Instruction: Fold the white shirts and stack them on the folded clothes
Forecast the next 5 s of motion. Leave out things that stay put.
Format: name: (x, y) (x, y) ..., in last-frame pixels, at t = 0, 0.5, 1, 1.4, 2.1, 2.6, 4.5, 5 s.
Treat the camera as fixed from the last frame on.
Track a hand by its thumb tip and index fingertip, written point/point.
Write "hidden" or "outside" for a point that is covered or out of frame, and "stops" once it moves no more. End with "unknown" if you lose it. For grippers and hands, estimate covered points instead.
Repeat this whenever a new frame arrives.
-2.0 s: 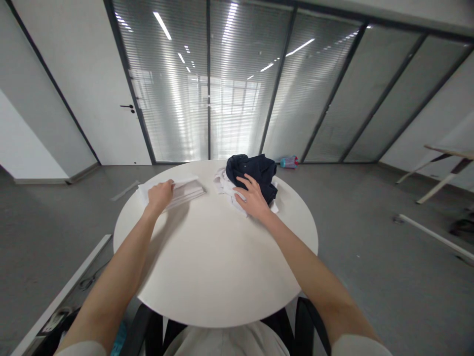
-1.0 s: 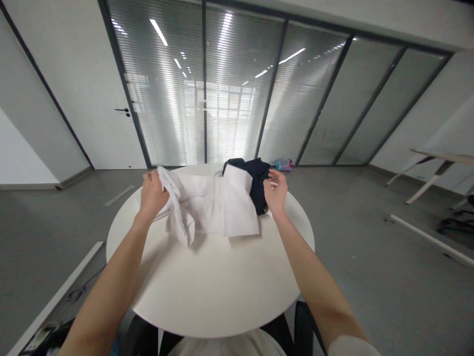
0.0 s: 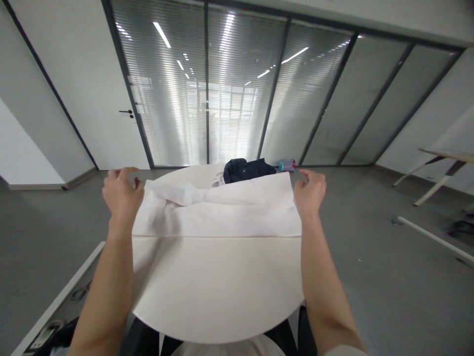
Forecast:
white shirt: (218, 209) (217, 209) (211, 225) (212, 225) (213, 226) (214, 225) (217, 201) (230, 200)
left hand: (139, 180)/(138, 170) (197, 209)/(196, 211) (194, 220)/(190, 220) (198, 210)/(198, 210) (199, 224)/(201, 217) (200, 226)/(211, 202) (201, 195)/(200, 182) (222, 206)/(219, 188)
right hand: (301, 182)/(297, 171) (233, 216)/(225, 208) (234, 214)/(228, 206) (234, 198)/(232, 192) (223, 219)/(222, 220) (226, 234)/(221, 219) (248, 181)/(240, 174) unknown

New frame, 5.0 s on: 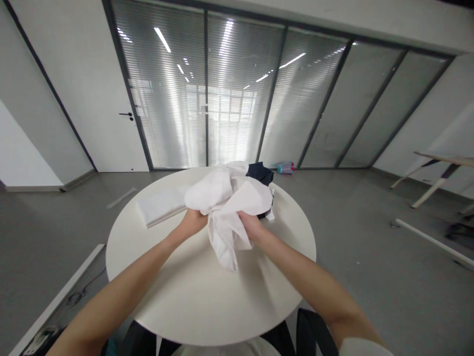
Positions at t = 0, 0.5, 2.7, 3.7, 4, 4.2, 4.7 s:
white shirt: (228, 203) hidden (247, 176) stops
white shirt: (163, 205) (163, 205) hidden (218, 225) (213, 226) (212, 229) (203, 242)
left hand: (220, 209)/(217, 191) (205, 204)/(208, 191) unknown

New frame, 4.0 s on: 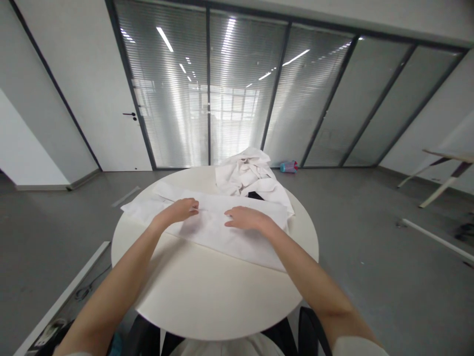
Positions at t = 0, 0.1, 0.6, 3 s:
white shirt: (215, 223) (213, 226) (206, 239) (214, 265)
left hand: (197, 211)/(197, 213) (189, 223)/(189, 227) (196, 233)/(194, 237) (160, 202)/(158, 193)
right hand: (227, 223)/(227, 219) (221, 218)/(224, 226) (228, 218)/(229, 219) (283, 240)/(274, 220)

